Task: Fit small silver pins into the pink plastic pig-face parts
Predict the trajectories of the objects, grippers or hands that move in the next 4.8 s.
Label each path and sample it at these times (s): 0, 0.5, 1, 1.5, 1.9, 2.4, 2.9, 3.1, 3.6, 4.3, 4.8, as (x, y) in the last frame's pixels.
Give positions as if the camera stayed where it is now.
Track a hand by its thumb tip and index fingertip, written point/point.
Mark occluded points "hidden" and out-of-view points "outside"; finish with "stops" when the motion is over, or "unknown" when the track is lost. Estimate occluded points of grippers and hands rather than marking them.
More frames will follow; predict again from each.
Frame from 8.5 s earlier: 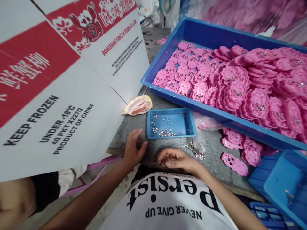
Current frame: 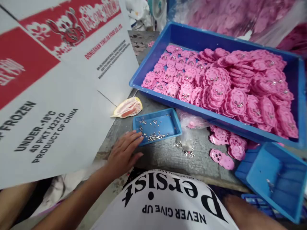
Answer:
shallow light-blue tray of silver pins: (157, 127) (154, 124) (145, 122) stops
pink plastic pig-face part: hidden hidden hidden hidden hidden (234, 152) (194, 164) (173, 168) (160, 152) (168, 147) (166, 144)
small clear plastic bag: (190, 127) (190, 127) (190, 127) (190, 127) (190, 127) (189, 119) (185, 121) stops
left hand: (139, 151)/(143, 140) (142, 143)/(148, 140) (142, 141)/(145, 137) (156, 163)/(164, 161) (185, 168)/(195, 160) (182, 126)/(182, 115) (173, 149)/(178, 146) (176, 164)/(179, 158) (166, 151)/(164, 149) (179, 153)/(175, 146) (173, 146)/(172, 141)

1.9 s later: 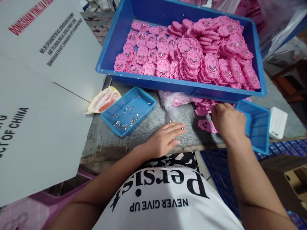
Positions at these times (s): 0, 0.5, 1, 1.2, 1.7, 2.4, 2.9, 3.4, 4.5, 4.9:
pink plastic pig-face part: hidden (217, 114) (185, 135) (167, 145) (152, 136) (158, 126) (155, 124) (158, 125) (153, 127) (152, 131)
left hand: (178, 141)/(186, 132) (168, 107)/(166, 96) (163, 128)/(167, 125) (169, 139)/(171, 135) (156, 132)/(155, 132) (169, 128)/(164, 124) (162, 123)/(161, 121) (164, 133)/(158, 113) (154, 131)/(153, 116) (157, 135)/(153, 125)
right hand: (214, 108)/(215, 111) (214, 113)/(214, 114) (200, 139)/(193, 138) (182, 145)/(172, 145) (168, 124)/(168, 126) (167, 129)/(169, 130) (166, 127)/(171, 131) (167, 126)/(169, 130) (178, 122)/(181, 123) (180, 114)/(179, 114)

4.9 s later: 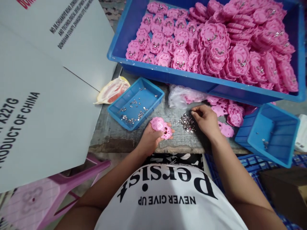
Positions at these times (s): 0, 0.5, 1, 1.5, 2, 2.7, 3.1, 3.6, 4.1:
pink plastic pig-face part: (161, 128) (161, 127) (163, 127) (169, 120) (169, 119) (168, 119) (162, 122) (159, 125) (158, 124)
left hand: (167, 133)/(163, 122) (165, 132)/(163, 120) (168, 131)/(166, 119) (168, 118)/(170, 107) (171, 120)/(168, 105) (170, 120)/(167, 105) (172, 128)/(164, 114) (168, 131)/(162, 119) (168, 129)/(162, 118)
right hand: (192, 113)/(191, 112) (188, 113)/(186, 114) (189, 113)/(193, 110) (176, 123)/(179, 126) (175, 121)/(177, 124) (176, 122)/(180, 123) (194, 121)/(197, 122) (185, 122)/(183, 121) (177, 121)/(176, 124)

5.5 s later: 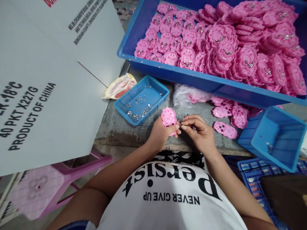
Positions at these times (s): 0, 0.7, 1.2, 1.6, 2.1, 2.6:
pink plastic pig-face part: (169, 119) (172, 122) (172, 123) (175, 124) stops
left hand: (182, 126)/(175, 118) (178, 130)/(175, 124) (179, 123)/(176, 117) (177, 117)/(181, 118) (178, 117)/(185, 118) (179, 118)/(184, 120)
right hand: (182, 126)/(181, 126) (179, 127)/(181, 131) (181, 123)/(182, 128) (179, 124)/(182, 131) (179, 125)/(184, 133) (179, 125)/(184, 132)

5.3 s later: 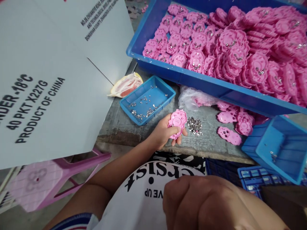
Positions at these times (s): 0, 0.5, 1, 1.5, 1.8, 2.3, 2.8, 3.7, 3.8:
pink plastic pig-face part: (177, 123) (170, 125) (172, 130) (173, 131) (172, 131) (169, 127) (181, 123) (187, 124) (189, 125)
left hand: (182, 131)/(182, 120) (177, 132)/(174, 125) (175, 140)/(175, 132) (174, 141)/(176, 134) (174, 141)/(175, 134) (178, 134)/(175, 125) (198, 131)/(188, 122) (203, 134)/(192, 121) (203, 124)/(195, 118)

